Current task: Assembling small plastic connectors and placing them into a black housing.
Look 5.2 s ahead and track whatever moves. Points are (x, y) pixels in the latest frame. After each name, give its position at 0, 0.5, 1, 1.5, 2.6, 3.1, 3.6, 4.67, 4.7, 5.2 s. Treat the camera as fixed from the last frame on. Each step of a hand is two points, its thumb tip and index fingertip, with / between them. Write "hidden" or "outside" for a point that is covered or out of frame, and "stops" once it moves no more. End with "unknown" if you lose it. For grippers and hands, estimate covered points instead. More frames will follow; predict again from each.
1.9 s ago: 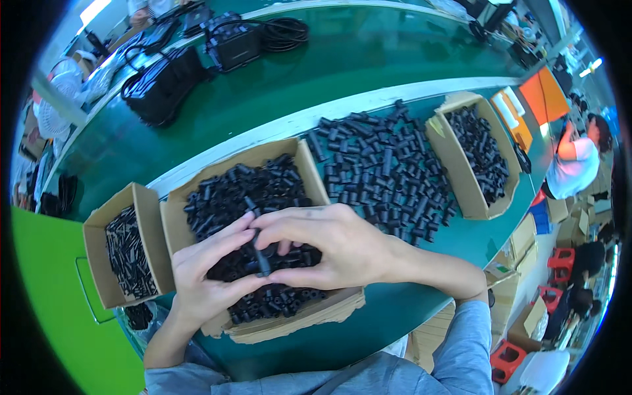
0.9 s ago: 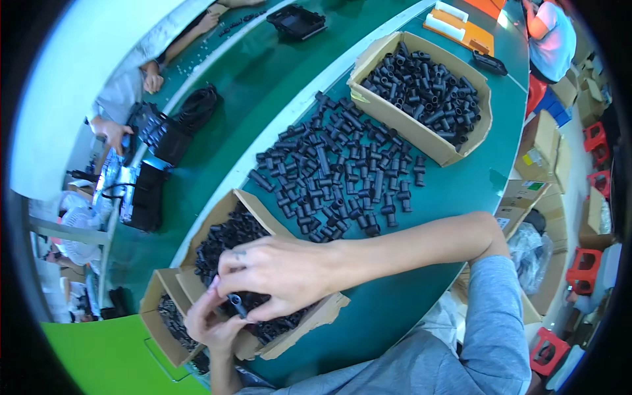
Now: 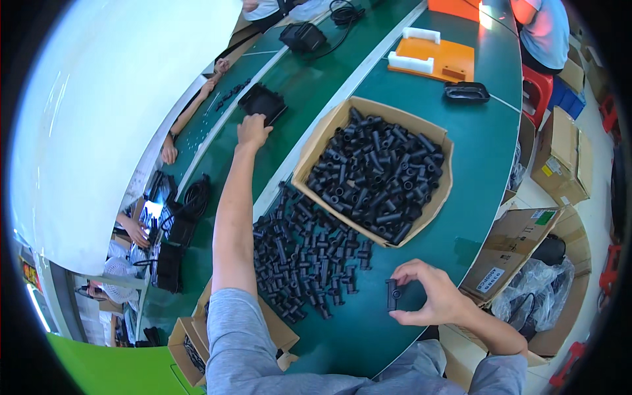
black T-shaped plastic connector: (393, 295) (401, 285) (425, 279) (412, 293) (381, 333) (379, 332) (385, 330) (373, 329) (374, 330) (470, 273)
black housing with green HME logo: (263, 103) (221, 172) (353, 357) (357, 352) (346, 346) (344, 345) (344, 345) (336, 349) (338, 349) (408, 306)
left hand: (270, 122)/(262, 112) (175, 218)/(196, 207) (315, 389)/(316, 379) (375, 389)/(349, 373) (385, 358)/(359, 336) (385, 357)/(362, 337) (380, 358)/(363, 339) (374, 366)/(349, 339) (371, 371)/(345, 342) (337, 382)/(299, 322)
right hand: (394, 314)/(400, 275) (404, 306)/(408, 258) (439, 297)/(414, 258) (417, 313)/(406, 274) (400, 345)/(372, 334) (396, 347)/(371, 333) (397, 349)/(381, 331) (391, 346)/(379, 334) (393, 346)/(382, 334) (470, 264)/(456, 226)

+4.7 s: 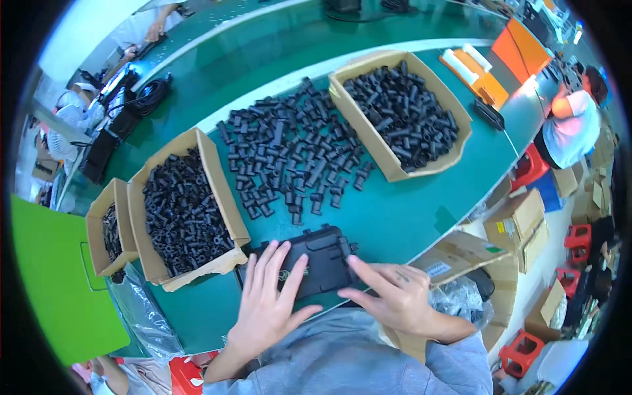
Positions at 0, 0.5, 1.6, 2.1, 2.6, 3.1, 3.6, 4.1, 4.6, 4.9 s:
black T-shaped plastic connector: (347, 256) (444, 240) hidden hidden hidden hidden hidden hidden hidden hidden
black housing with green HME logo: (299, 265) (375, 249) (164, 57) (158, 53) (158, 53) hidden hidden hidden hidden hidden
left hand: (316, 308)/(305, 261) (301, 302)/(297, 201) (167, 66)/(152, 65) (177, 79)/(169, 70) (179, 239)/(180, 221) (192, 245)/(190, 222) (182, 233)/(179, 222) (182, 231)/(180, 219) (177, 231)/(176, 218) (170, 219)/(172, 208)
right hand: (356, 283)/(357, 261) (454, 228)/(442, 197) (402, 240)/(405, 233) (401, 236)/(403, 231) (404, 227)/(405, 225) (403, 215)/(405, 214) (396, 210)/(399, 208) (417, 219)/(420, 211) (441, 259)/(414, 261) (430, 271)/(422, 270)

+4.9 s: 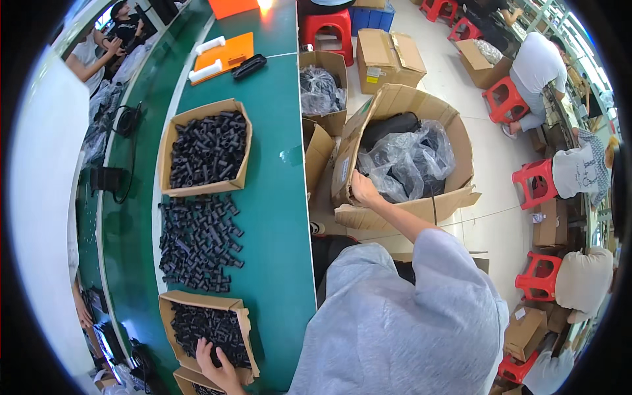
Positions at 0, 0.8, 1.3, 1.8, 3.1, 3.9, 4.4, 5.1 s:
clear plastic bag of parts: (407, 161) (420, 171) (418, 167) (419, 160) (401, 162) (401, 162) (401, 162) (401, 167)
left hand: (215, 349)/(208, 344) (253, 346)/(249, 343) (227, 363)/(224, 361) (219, 381)/(215, 379) (207, 347)/(205, 344) (210, 343)/(207, 341) (203, 340)/(199, 336) (159, 348)/(154, 344)
right hand: (353, 172)/(352, 177) (382, 178)/(391, 169) (375, 176)/(385, 163) (369, 169)/(378, 161) (416, 81)/(408, 90) (218, 83)/(218, 89) (449, 146)/(445, 145) (421, 162)/(427, 151)

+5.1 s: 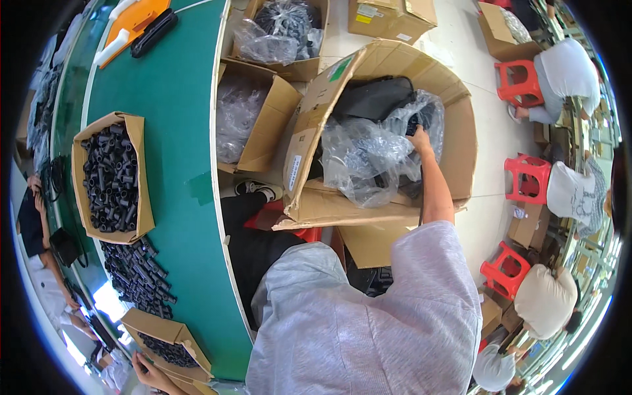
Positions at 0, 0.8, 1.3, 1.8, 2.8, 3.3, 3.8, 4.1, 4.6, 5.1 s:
clear plastic bag of parts: (377, 150) (382, 156) (391, 153) (401, 133) (365, 174) (365, 174) hidden hidden hidden hidden
large handful of black plastic inserts: hidden hidden hidden hidden (406, 108) (141, 366) hidden hidden hidden hidden
left hand: (136, 355)/(132, 350) (151, 369)/(150, 366) (164, 374)/(163, 373) (181, 386)/(180, 384) unknown
right hand: (406, 136)/(418, 123) (399, 129)/(401, 126) (397, 133)/(401, 128) (396, 122)/(400, 117) (394, 118)/(390, 100) (156, 377)/(146, 367) (143, 378)/(144, 360) (97, 341)/(113, 349) (119, 369)/(102, 361) (106, 238)/(100, 237)

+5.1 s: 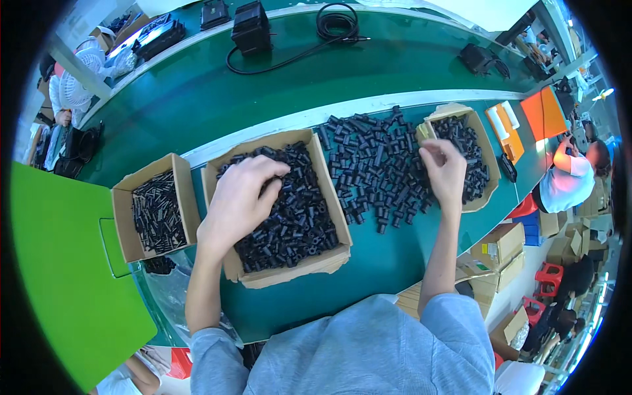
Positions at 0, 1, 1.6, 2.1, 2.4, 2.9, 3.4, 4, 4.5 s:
black T-shaped plastic connector: hidden hidden (466, 164) (372, 195) (307, 175) (258, 174) (280, 168) (249, 149) (261, 163)
small black plastic insert: hidden hidden hidden hidden hidden (246, 168) (263, 174) (231, 158) (243, 169)
left hand: (275, 183)/(279, 169) (259, 213)/(263, 197) (263, 185)/(262, 167) (286, 207)/(283, 184) (263, 183)/(262, 161) (238, 162)/(243, 168) (266, 183)/(264, 161) (240, 168)/(234, 153) (253, 179)/(249, 160)
right hand: (426, 149)/(428, 142) (461, 164)/(463, 158) (453, 162)/(457, 148) (365, 206)/(370, 177) (320, 183)/(312, 162) (280, 187)/(272, 181) (289, 176)/(287, 157) (301, 180)/(301, 173) (316, 167)/(304, 151)

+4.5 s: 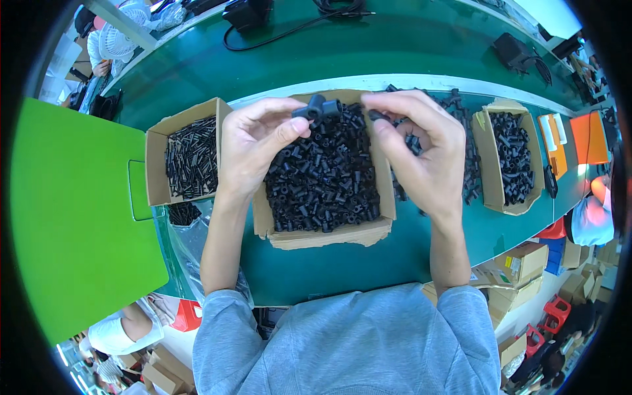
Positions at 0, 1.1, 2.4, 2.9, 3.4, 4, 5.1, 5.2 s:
black T-shaped plastic connector: (317, 111) (432, 191) hidden hidden hidden hidden hidden hidden
black T-shaped plastic connector: hidden hidden (508, 169) (382, 177) (329, 114) (342, 129) (382, 207) (399, 232)
small black plastic insert: hidden hidden (348, 161) (360, 176) (310, 117) (321, 130) hidden hidden
left hand: (306, 127)/(304, 106) (377, 212)/(382, 200) (348, 172)/(352, 149) (362, 188)/(368, 162) (312, 129)/(310, 110) (323, 141)/(324, 119) (363, 201)/(369, 184) (368, 233)/(378, 222)
right hand: (377, 124)/(368, 103) (424, 210)/(440, 177) (506, 181)/(514, 168) (395, 188)/(395, 164) (341, 188)/(346, 175) (375, 180)/(371, 154) (396, 221)/(403, 203) (410, 260)/(417, 235)

